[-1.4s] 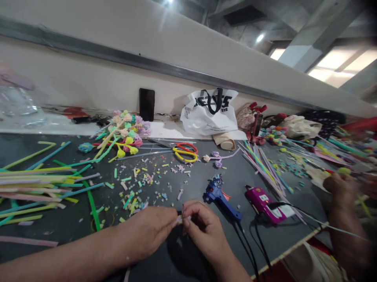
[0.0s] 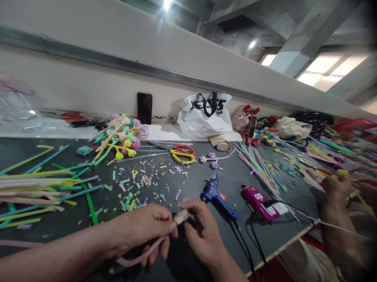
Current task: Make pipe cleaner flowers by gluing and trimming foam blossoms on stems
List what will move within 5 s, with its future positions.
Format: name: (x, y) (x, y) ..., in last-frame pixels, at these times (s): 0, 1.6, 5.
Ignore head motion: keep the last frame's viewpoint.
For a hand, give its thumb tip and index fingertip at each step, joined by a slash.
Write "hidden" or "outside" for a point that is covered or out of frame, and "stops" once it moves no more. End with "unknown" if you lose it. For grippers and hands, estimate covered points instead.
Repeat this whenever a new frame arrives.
pink pipe cleaner with blossom tip: (154, 246) hidden (161, 224)
left hand: (181, 223)/(177, 236) (184, 218)/(187, 224) (174, 202)/(172, 214)
right hand: (188, 221)/(186, 209) (109, 171)/(109, 175) unknown

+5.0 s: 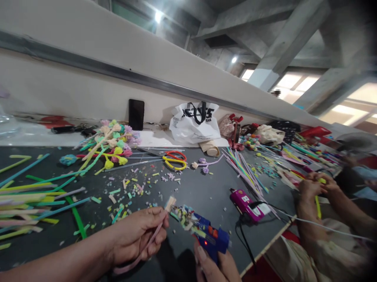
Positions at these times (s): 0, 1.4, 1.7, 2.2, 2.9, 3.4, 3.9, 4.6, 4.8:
pink pipe cleaner with blossom tip: (154, 235) (152, 224) (150, 226) (149, 226) (152, 235) (151, 239) (151, 240) (151, 247) (150, 249)
left hand: (167, 211)/(166, 223) (162, 210)/(159, 217) (161, 209)/(158, 215) (162, 210)/(159, 216) (167, 210)/(168, 222) (168, 214)/(170, 227) (167, 217)/(169, 231) (171, 220)/(170, 230) (171, 223)/(171, 232)

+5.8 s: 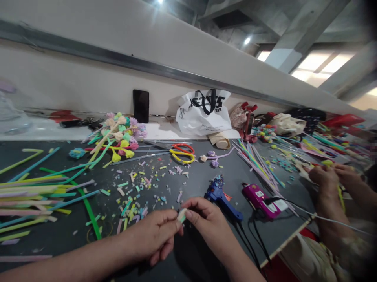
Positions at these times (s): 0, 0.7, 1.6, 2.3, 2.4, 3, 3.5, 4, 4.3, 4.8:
pink pipe cleaner with blossom tip: (180, 216) (162, 228) (171, 163) (143, 183) (146, 187) (142, 198) (144, 201) (126, 212) (128, 218) (130, 218)
small mint green piece: (183, 218) (181, 200) hidden hidden hidden hidden hidden hidden hidden hidden
left hand: (182, 222)/(182, 234) (178, 209)/(186, 220) (165, 169)/(169, 171) unknown
right hand: (185, 212)/(183, 209) (204, 202)/(192, 199) (179, 162)/(177, 159) (184, 169)/(183, 168) (184, 172)/(184, 172) (177, 176)/(178, 176) (175, 178)/(178, 178) stops

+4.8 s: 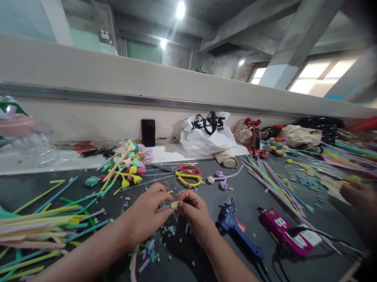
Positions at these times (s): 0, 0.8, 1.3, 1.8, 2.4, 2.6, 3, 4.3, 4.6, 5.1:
pink pipe cleaner with blossom tip: (134, 254) (126, 240) (143, 228) (162, 206) (156, 235) (155, 232) (172, 228) (153, 257) (152, 256) (150, 252)
left hand: (169, 207)/(176, 207) (172, 204)/(170, 206) (177, 205)/(178, 213) (141, 171)/(139, 184) (176, 214)/(171, 221) (177, 212)/(171, 223) (181, 218)/(177, 225) (178, 209)/(175, 212) (177, 210)/(176, 213) (173, 209)/(171, 212)
right hand: (178, 204)/(181, 203) (186, 197)/(181, 192) (185, 205)/(182, 198) (189, 197)/(187, 195) (186, 196)/(180, 200) (190, 195)/(184, 197) (197, 206)/(189, 196) (187, 204)/(185, 202) (185, 205)/(185, 202) (182, 204)/(183, 204)

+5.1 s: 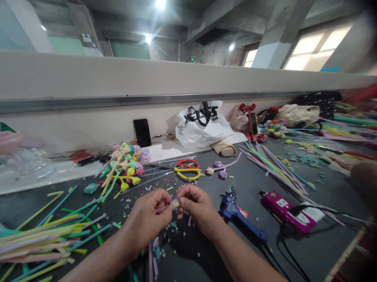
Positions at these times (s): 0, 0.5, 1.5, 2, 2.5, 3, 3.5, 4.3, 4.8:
pink pipe cleaner with blossom tip: (151, 251) (170, 205) (167, 208) (167, 209) (171, 206) (166, 206) (171, 207) (171, 214) (172, 216)
left hand: (171, 205)/(170, 209) (171, 208)/(176, 201) (172, 209)/(173, 199) (171, 209)/(173, 210) (171, 207)/(173, 208) (171, 207)/(173, 202) (171, 209)/(172, 211) (176, 215)/(183, 208) (173, 216)/(183, 216)
right hand: (179, 199)/(180, 199) (180, 195)/(182, 194) (180, 198)/(183, 197) (181, 201)/(183, 199) (181, 198)/(180, 195) (179, 204)/(180, 198) (179, 206)/(181, 200) (185, 204)/(183, 200) (181, 207)/(181, 205)

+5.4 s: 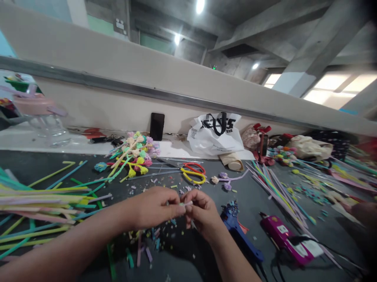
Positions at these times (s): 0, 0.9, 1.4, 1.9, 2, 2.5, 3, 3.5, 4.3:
pink pipe cleaner with blossom tip: (181, 205) (143, 234) (151, 221) (147, 223) (148, 222) (184, 197) (175, 207) (125, 197) (134, 197)
left hand: (182, 204)/(176, 214) (185, 202)/(177, 217) (184, 207)/(177, 222) (184, 204)/(176, 213) (186, 203)/(176, 211) (191, 201)/(177, 208) (169, 210)/(168, 218) (171, 215)/(173, 216) (167, 215)/(166, 224)
right hand: (187, 207)/(187, 204) (183, 207)/(185, 205) (180, 212)/(182, 209) (184, 213)/(184, 191) (186, 209)/(187, 189) (192, 196)/(191, 194) (182, 219)/(181, 198) (176, 212)/(175, 211) (177, 219)/(174, 207)

